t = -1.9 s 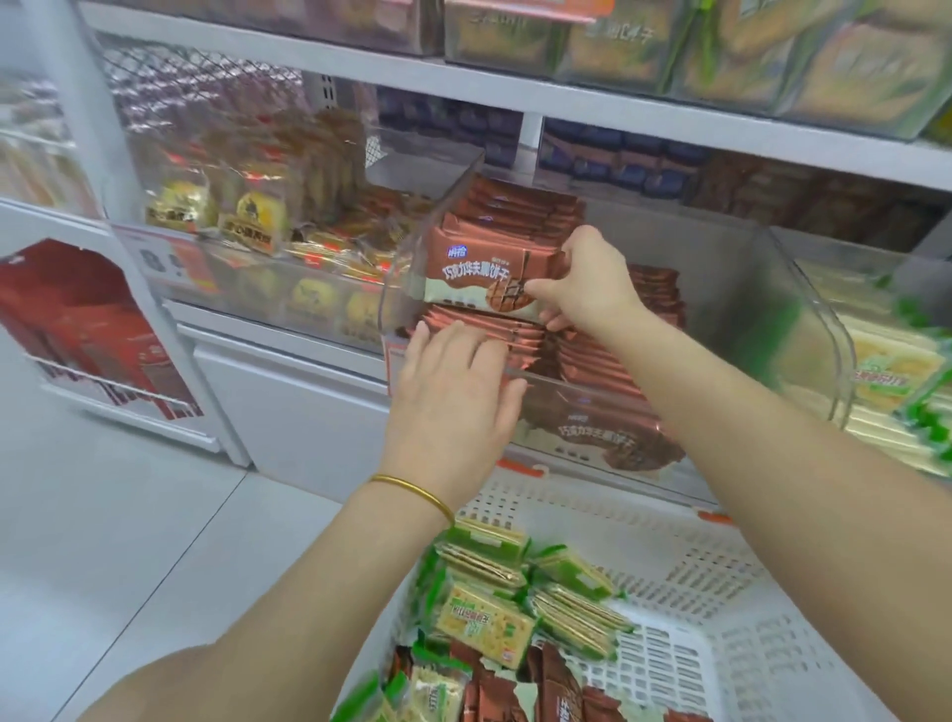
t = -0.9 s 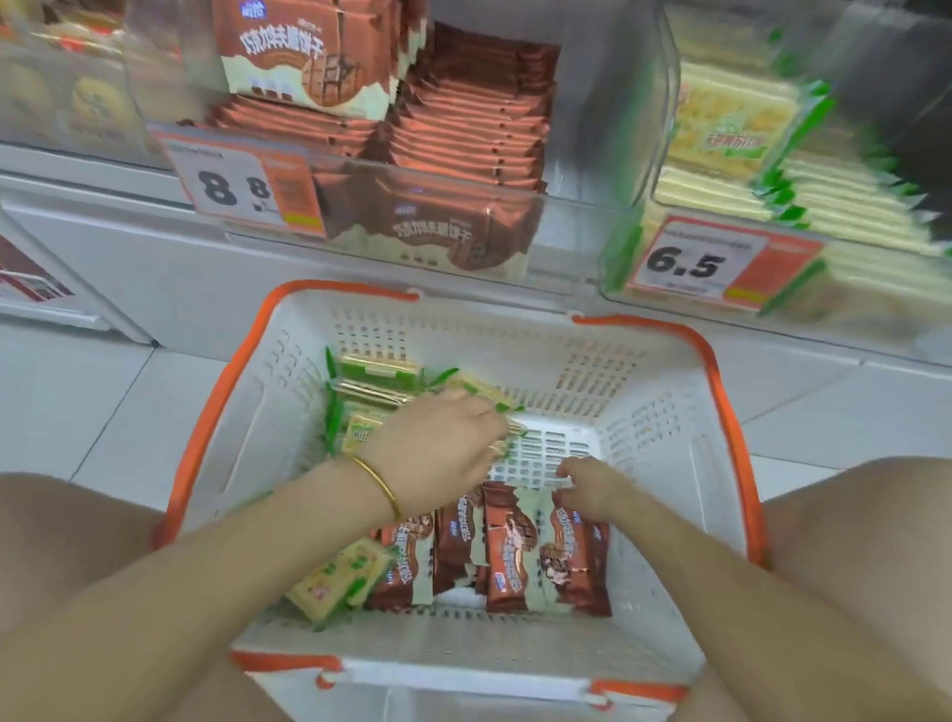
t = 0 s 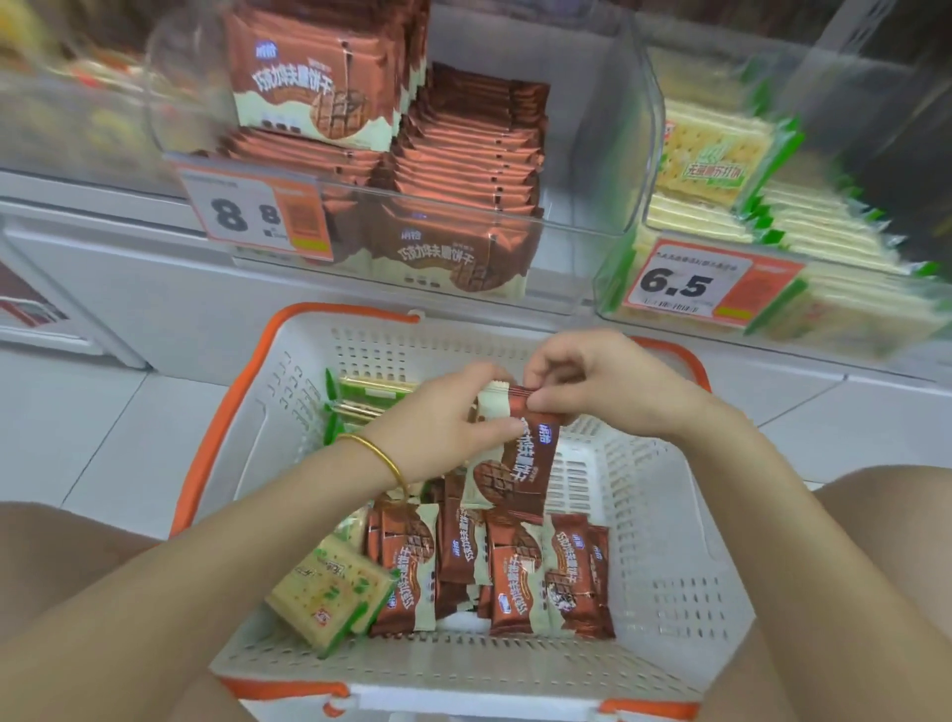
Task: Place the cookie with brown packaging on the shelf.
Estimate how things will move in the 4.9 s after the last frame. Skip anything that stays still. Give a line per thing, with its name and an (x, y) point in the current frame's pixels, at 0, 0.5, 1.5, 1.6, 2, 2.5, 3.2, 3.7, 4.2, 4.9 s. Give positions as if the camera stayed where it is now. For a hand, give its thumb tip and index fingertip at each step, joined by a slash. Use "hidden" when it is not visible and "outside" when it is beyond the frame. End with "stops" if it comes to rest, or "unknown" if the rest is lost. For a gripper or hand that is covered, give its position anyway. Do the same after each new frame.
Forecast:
brown chocolate wafer pack: (513, 451) (389, 158) (310, 91) (301, 90) (301, 90) (301, 90) (301, 90) (301, 90) hidden hidden
brown chocolate wafer pack: (577, 573) (577, 573) (577, 573) (577, 573) (577, 573) (576, 578) (476, 381) (374, 87) (321, 117) (291, 105)
left hand: (526, 420)/(518, 389) (357, 118)/(346, 119) (297, 186)/(296, 178) (318, 194)/(325, 173) (493, 429)/(505, 418) (477, 468)/(475, 468) (456, 341)/(456, 326) (251, 129)/(208, 84) (297, 232)/(272, 170) (500, 449)/(512, 429)
right hand: (529, 404)/(532, 396) (446, 220)/(456, 219) (343, 101)/(387, 32) (368, 84)/(412, 16) (559, 453)/(556, 440) (577, 539)/(569, 517) (479, 333)/(493, 308) (415, 111)/(416, 91) (343, 94)/(366, 54) (567, 485)/(562, 475)

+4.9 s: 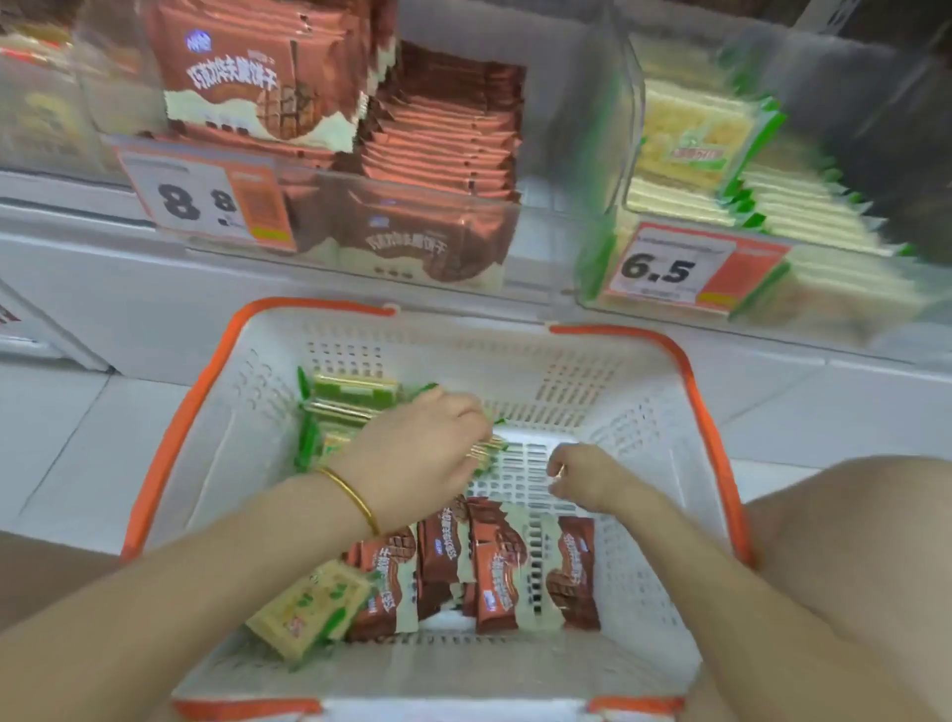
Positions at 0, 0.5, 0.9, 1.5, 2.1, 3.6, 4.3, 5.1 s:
brown chocolate wafer pack: (570, 573) (574, 578) (515, 453) (149, 19) (177, 42) (235, 95) (235, 95) hidden
brown chocolate wafer pack: (504, 564) (504, 564) (504, 564) (504, 564) (504, 564) (467, 478) outside (221, 96)
left hand: (480, 446)/(493, 425) (471, 505)/(481, 483) (513, 464)/(499, 423) (263, 132)/(285, 143) (258, 196)/(230, 163) (440, 437)/(435, 387) (150, 140)/(132, 99) (302, 270)/(328, 230)
right hand: (552, 480)/(547, 470) (574, 538)/(568, 524) (515, 454)/(532, 438) (369, 223)/(373, 212) (305, 92)/(325, 87) (486, 454)/(486, 428) (328, 33)/outside (412, 169)/(420, 154)

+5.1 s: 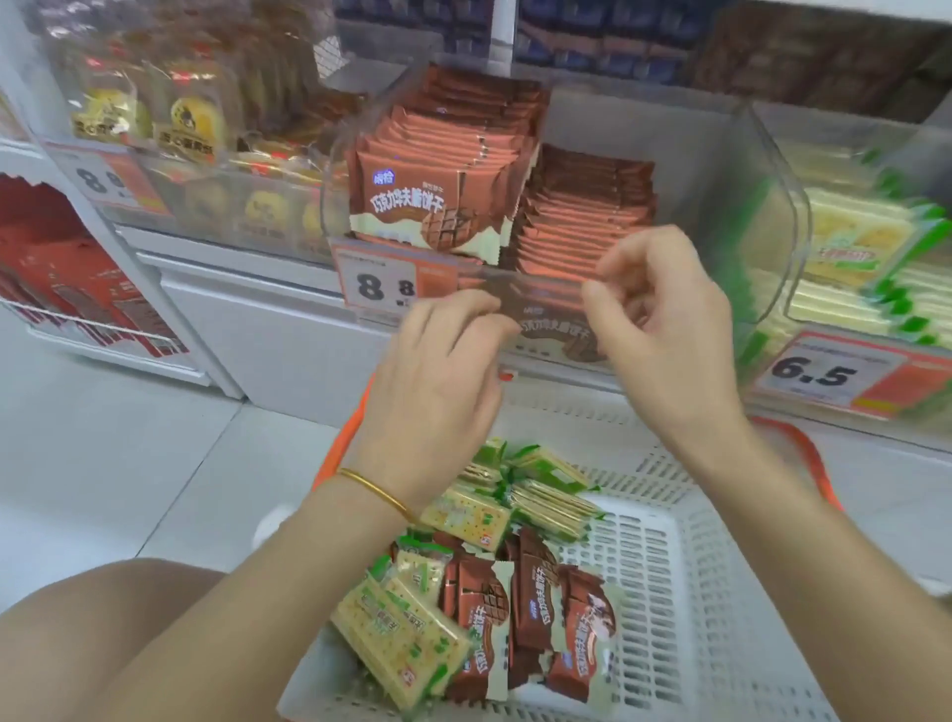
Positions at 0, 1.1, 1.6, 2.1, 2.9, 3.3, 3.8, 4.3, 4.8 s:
brown chocolate wafer pack: (586, 637) (606, 520) (469, 155) (412, 198) (421, 206) (421, 206) (421, 206) hidden hidden
brown chocolate wafer pack: hidden (590, 631) (590, 631) (590, 631) (590, 631) (616, 647) (599, 508) (464, 207) (416, 206)
left hand: (477, 355)/(501, 321) (527, 390)/(547, 371) (370, 286)/(381, 242) (385, 300)/(386, 250) (540, 508)/(559, 486) (542, 522)/(558, 495) (585, 486)/(581, 474) (381, 207)/(341, 160) (384, 294)/(391, 231)
right hand: (592, 280)/(604, 270) (629, 503)/(623, 479) (501, 182)/(524, 110) (443, 210)/(467, 159) (584, 615)/(578, 561) (607, 622)/(612, 594) (620, 477)/(620, 434) (515, 217)/(538, 185) (447, 207)/(494, 157)

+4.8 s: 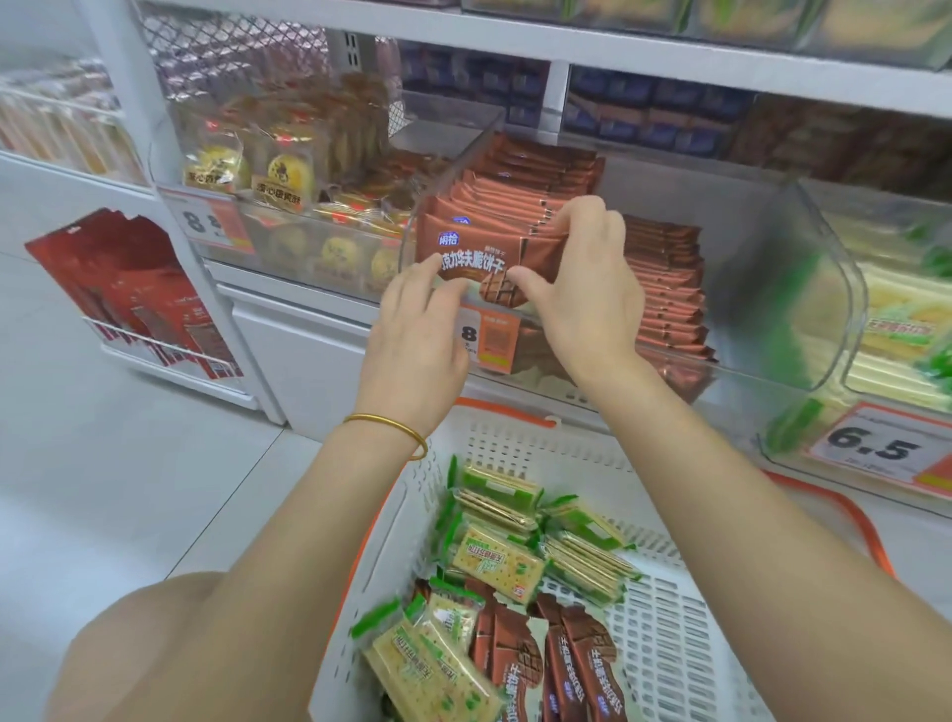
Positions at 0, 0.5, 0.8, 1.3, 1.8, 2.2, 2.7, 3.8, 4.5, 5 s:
brown chocolate wafer pack: (595, 662) (595, 662) (595, 662) (605, 665) (591, 568) (580, 312) (506, 278) (489, 272) (455, 263) (468, 268)
left hand: (447, 337)/(459, 281) (527, 417)/(545, 383) (579, 513)/(585, 494) (570, 543)/(565, 532) (587, 547)/(584, 538) (524, 286)/(481, 205) (464, 318)/(444, 267) (451, 330)/(446, 249) (448, 351)/(446, 277) (522, 492)/(518, 476)
right hand: (513, 264)/(560, 222) (625, 529)/(614, 515) (605, 703)/(620, 659) (593, 678)/(597, 666) (657, 534)/(649, 482) (611, 316)/(626, 294) (536, 282)/(561, 253) (545, 252)/(566, 218) (476, 246)/(467, 197) (527, 665)/(525, 600)

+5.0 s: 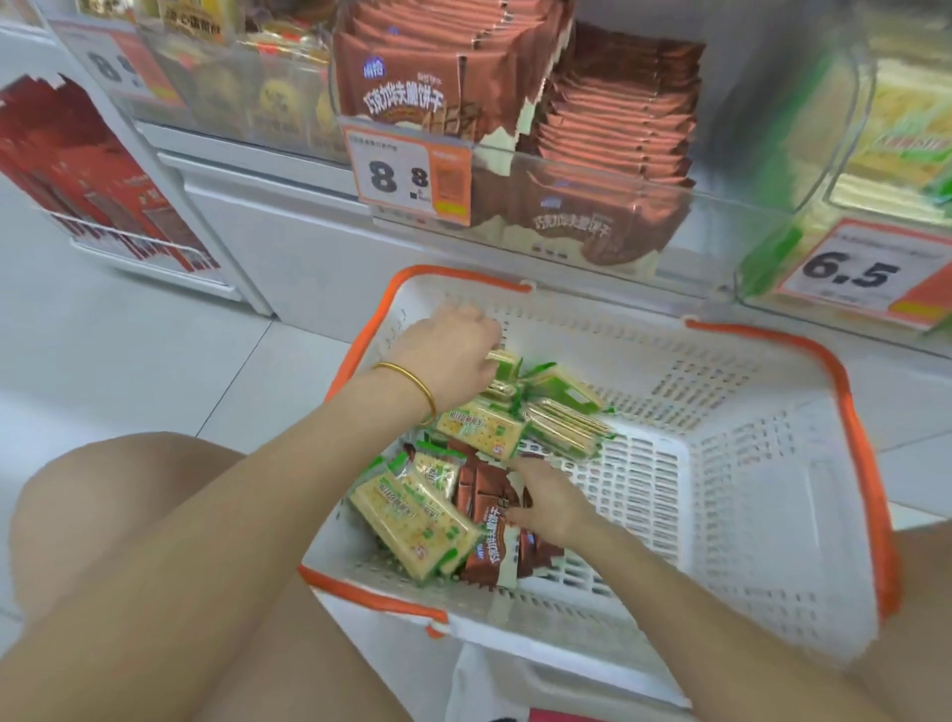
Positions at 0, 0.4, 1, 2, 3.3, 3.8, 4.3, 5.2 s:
brown chocolate wafer pack: (535, 548) (528, 520) outside outside (703, 6) (703, 6) (703, 6) hidden
brown chocolate wafer pack: hidden hidden (554, 492) (554, 492) (554, 492) (551, 496) (567, 403) outside
left hand: (490, 351)/(489, 339) (509, 368)/(509, 356) (508, 109)/(524, 58) (550, 102)/(556, 69) (546, 403)/(549, 392) (550, 414)/(540, 405) (591, 390)/(606, 375) (545, 154)/(539, 132)
right hand: (504, 507)/(505, 457) (524, 511)/(530, 490) outside (672, 1)/outside (530, 511)/(554, 518) (543, 504)/(557, 508) (622, 390)/(644, 348) outside

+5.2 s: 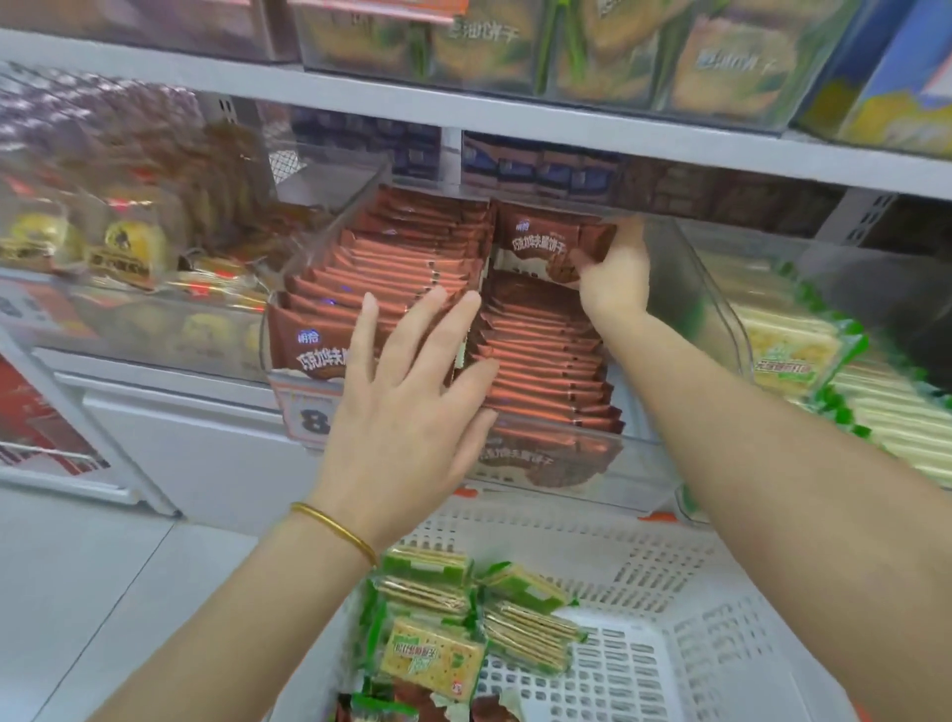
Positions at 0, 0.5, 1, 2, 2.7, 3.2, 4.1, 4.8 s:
brown chocolate wafer pack: (498, 709) (498, 709) (498, 709) outside (577, 593) (565, 276) (544, 245) (547, 248)
left hand: (484, 408)/(475, 378) (485, 393)/(476, 369) (505, 431)/(508, 399) (514, 567)/(507, 556) (555, 590)/(549, 576) (458, 375)/(459, 343) (490, 363)/(482, 348) (503, 413)/(515, 403)
right hand: (579, 247)/(601, 233) (580, 241)/(637, 220) (574, 270)/(626, 223) outside/(507, 702) (618, 576)/(630, 557) (593, 280)/(626, 262) (589, 241)/(616, 232) (577, 261)/(613, 231)

